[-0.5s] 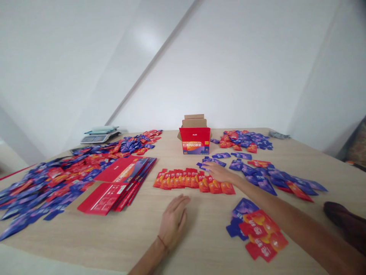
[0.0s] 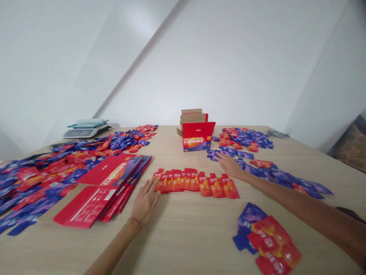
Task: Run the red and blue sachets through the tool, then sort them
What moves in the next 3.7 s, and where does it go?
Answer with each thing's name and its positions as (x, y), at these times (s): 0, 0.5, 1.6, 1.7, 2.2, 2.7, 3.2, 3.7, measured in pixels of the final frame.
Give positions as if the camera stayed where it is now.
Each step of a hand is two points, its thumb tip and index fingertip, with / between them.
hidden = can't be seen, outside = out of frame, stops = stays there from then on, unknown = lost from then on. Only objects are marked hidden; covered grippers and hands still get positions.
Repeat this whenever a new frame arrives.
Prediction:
row of red sachets: (194, 183) (189, 180) (184, 168) stops
red sachet: (279, 260) (279, 260) (279, 260) (279, 260) (279, 260) (279, 260) (279, 260) (269, 248)
left hand: (160, 192)/(161, 178) (170, 190)/(172, 178) (169, 174)/(169, 166) (168, 175)/(168, 166) (173, 191)/(179, 179) (187, 228)/(191, 209) (191, 227)/(193, 209) (190, 228)/(192, 209)
right hand: (222, 166)/(215, 159) (208, 196)/(204, 179) (194, 176)/(194, 163) (194, 178)/(194, 163) (235, 177)/(230, 168) (344, 252)/(354, 262) (351, 257)/(352, 262) (292, 264)/(266, 219)

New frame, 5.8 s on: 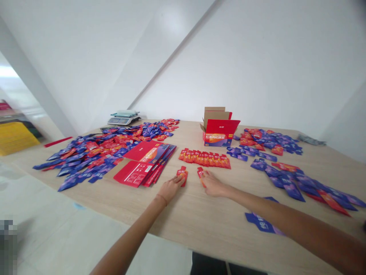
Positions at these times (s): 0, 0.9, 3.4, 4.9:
red sachet: (182, 176) (177, 171) stops
red sachet: (202, 176) (186, 169) stops
left hand: (177, 186)/(186, 181) (175, 179)/(179, 173) (193, 213)/(195, 200) (193, 211)/(195, 198)
right hand: (208, 188)/(199, 176) (184, 179)/(182, 178) (185, 177)/(184, 177) unknown

